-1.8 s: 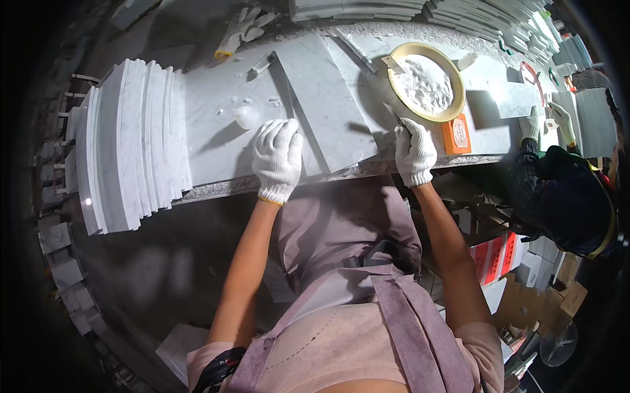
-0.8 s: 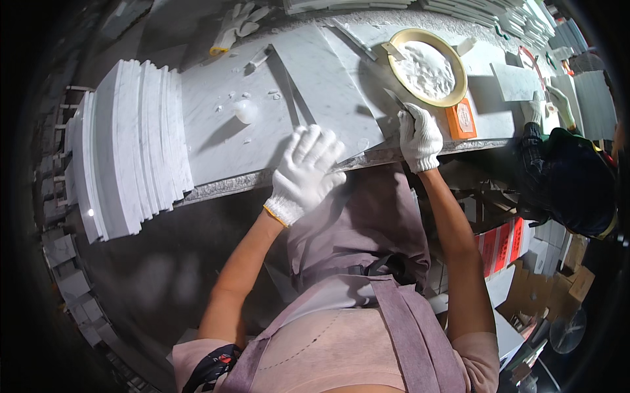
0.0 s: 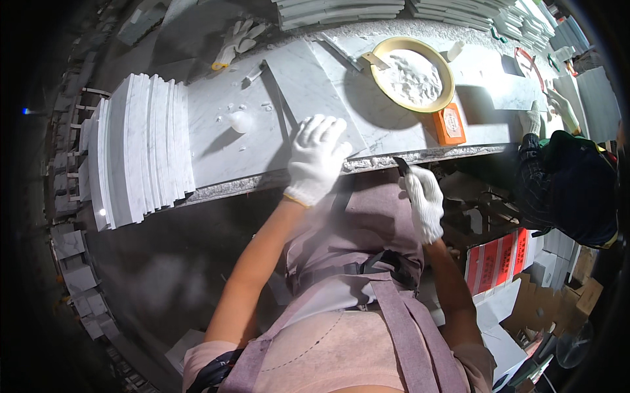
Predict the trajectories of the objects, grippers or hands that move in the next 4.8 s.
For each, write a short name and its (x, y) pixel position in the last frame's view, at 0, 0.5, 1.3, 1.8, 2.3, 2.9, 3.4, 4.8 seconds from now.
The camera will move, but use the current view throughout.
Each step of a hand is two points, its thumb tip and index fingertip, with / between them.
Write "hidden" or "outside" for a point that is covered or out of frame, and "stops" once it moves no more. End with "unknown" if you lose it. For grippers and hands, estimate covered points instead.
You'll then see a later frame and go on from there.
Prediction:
flat metal scraper blade: (402, 165) (344, 154) (325, 145) (322, 147) (319, 149) stops
left hand: (350, 146)/(341, 121) (336, 96)/(338, 79) (340, 94)/(340, 77) stops
right hand: (411, 177)/(408, 171) (354, 180)/(352, 158) (330, 166)/(332, 148) (340, 168)/(334, 148) (338, 166)/(331, 147) (338, 166)/(331, 146) (336, 165)/(331, 148) (332, 171)/(329, 154)

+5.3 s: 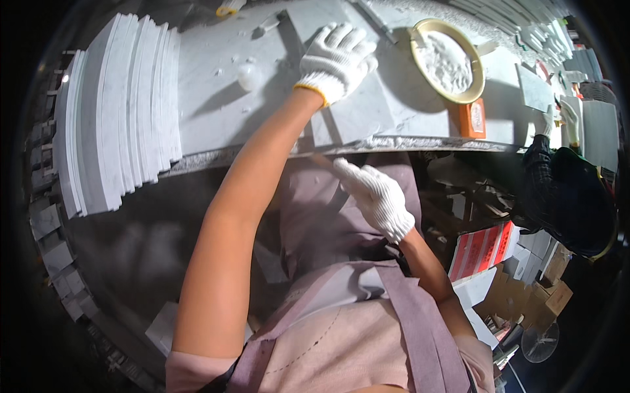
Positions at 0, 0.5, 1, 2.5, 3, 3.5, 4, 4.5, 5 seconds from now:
flat metal scraper blade: (324, 162) (348, 115) (350, 179) (410, 128) (410, 132) (384, 112) (373, 110) (363, 114) (358, 119)
left hand: (369, 61)/(370, 46) (367, 61)/(368, 43) (361, 59)/(363, 39) (364, 158)/(356, 122) (379, 129)/(371, 91) (358, 79)/(364, 62) stops
right hand: (352, 187)/(336, 164) (360, 145)/(358, 124) (364, 200)/(358, 169) (407, 154)/(403, 153) (410, 155)/(404, 152) (395, 136)/(395, 113) (388, 133)/(383, 112) (389, 135)/(377, 115) (390, 135)/(372, 118)

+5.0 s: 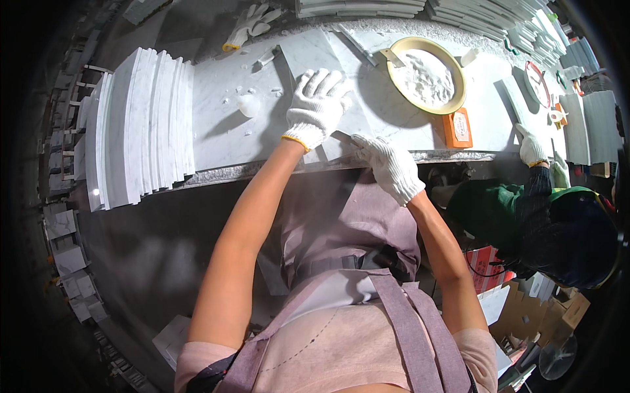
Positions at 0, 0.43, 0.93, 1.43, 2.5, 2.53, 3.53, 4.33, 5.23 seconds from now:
flat metal scraper blade: (344, 138) (349, 133) (333, 192) (381, 196) (335, 151) (339, 147) (325, 146) (366, 207) (364, 203)
left hand: (342, 100)/(347, 83) (342, 101)/(346, 84) (342, 102)/(347, 85) (340, 175)/(344, 148) (327, 205)/(330, 192) (328, 206)/(330, 194) (333, 220)/(338, 207) (331, 191)/(333, 168) (343, 186)/(337, 159)
right hand: (374, 151)/(356, 136) (374, 152)/(365, 141) (365, 198)/(348, 180) (388, 216)/(379, 211) (354, 166)/(345, 149) (356, 163)/(348, 146) (348, 162)/(340, 142) (378, 222)/(371, 218) (375, 217)/(367, 210)

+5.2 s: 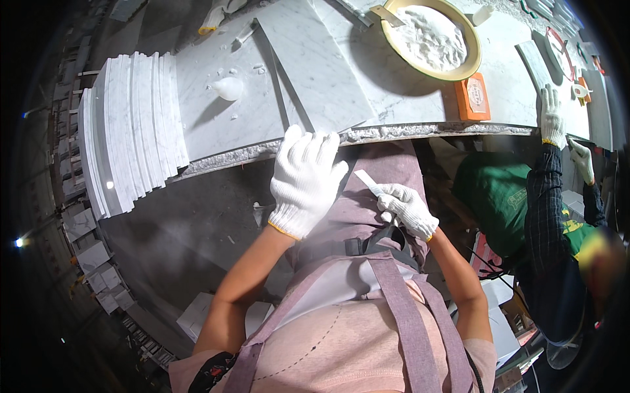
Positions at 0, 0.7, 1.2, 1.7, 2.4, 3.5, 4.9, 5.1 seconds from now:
flat metal scraper blade: (368, 182) (371, 179) (370, 179) (371, 176) (371, 176) (372, 175) (375, 174) (378, 173)
small white brush: (244, 35) (244, 35) (244, 35) (246, 31) (324, 114) (328, 127) (358, 104) (355, 111)
left hand: (340, 167)/(331, 137) (341, 155)/(334, 129) (266, 74)/(259, 61) (240, 39)/(235, 35) (305, 128)/(310, 117) (312, 129)/(317, 129) (348, 113)/(343, 114) (343, 115)/(342, 113)

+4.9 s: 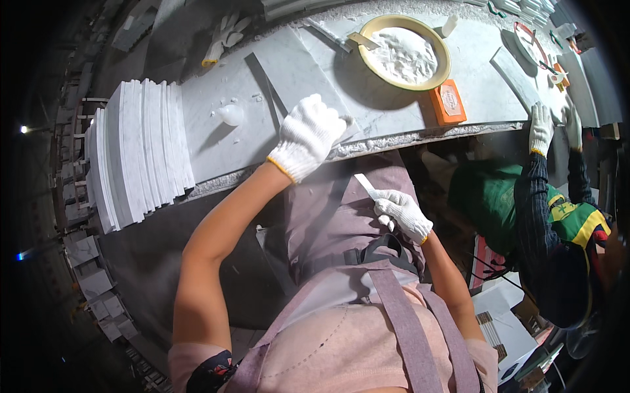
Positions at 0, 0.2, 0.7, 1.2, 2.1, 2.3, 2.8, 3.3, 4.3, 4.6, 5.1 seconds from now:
flat metal scraper blade: (366, 186) (369, 184) (403, 202) (390, 201) (361, 199) (365, 198) (371, 199) (394, 201) (373, 179) stops
small white brush: (345, 122) (342, 129) (296, 115) (300, 138) (341, 119) (338, 129) (342, 128) (297, 132) (242, 38) (235, 46) (241, 55)
left hand: (336, 130)/(332, 132) (332, 133)/(331, 131) (282, 127)/(288, 120) (292, 145)/(293, 140) (337, 128)/(331, 125) (337, 131)/(332, 132) (339, 128)/(334, 131) (295, 145)/(297, 141) (251, 48)/(244, 48) (246, 56)/(246, 56) (309, 71)/(295, 49)
right hand: (379, 203)/(370, 197) (379, 202)/(372, 195) (408, 220)/(404, 216) (366, 221)/(359, 211) (367, 213)/(363, 208) (368, 213)/(362, 207) (374, 215)/(370, 210) (392, 217)/(389, 214) (379, 198)/(376, 195) stops

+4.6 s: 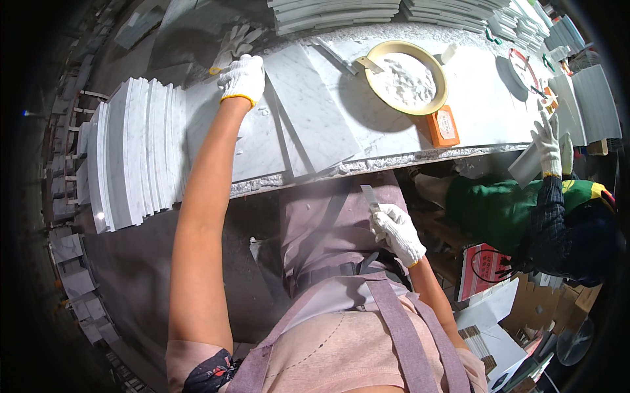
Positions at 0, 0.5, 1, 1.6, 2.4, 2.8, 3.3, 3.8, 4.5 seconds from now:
flat metal scraper blade: (369, 196) (371, 198) (386, 180) (354, 150) (342, 154) (337, 151) (324, 161) (332, 151) (332, 150)
small white brush: (246, 58) (252, 67) (258, 77) stops
left hand: (255, 69)/(254, 69) (315, 89)/(303, 67) (357, 217)/(357, 196) (329, 194)/(319, 172) (318, 197)/(310, 180) (318, 203)/(310, 185) (317, 205)/(309, 188) (314, 207)/(306, 190) (314, 210)/(307, 194)
right hand: (375, 215)/(372, 213) (376, 215)/(372, 214) (391, 195)/(383, 195) (365, 165)/(362, 154) (358, 172)/(358, 161) (348, 175)/(342, 159) (343, 174)/(336, 158) (343, 173)/(338, 158) (342, 170)/(339, 154)

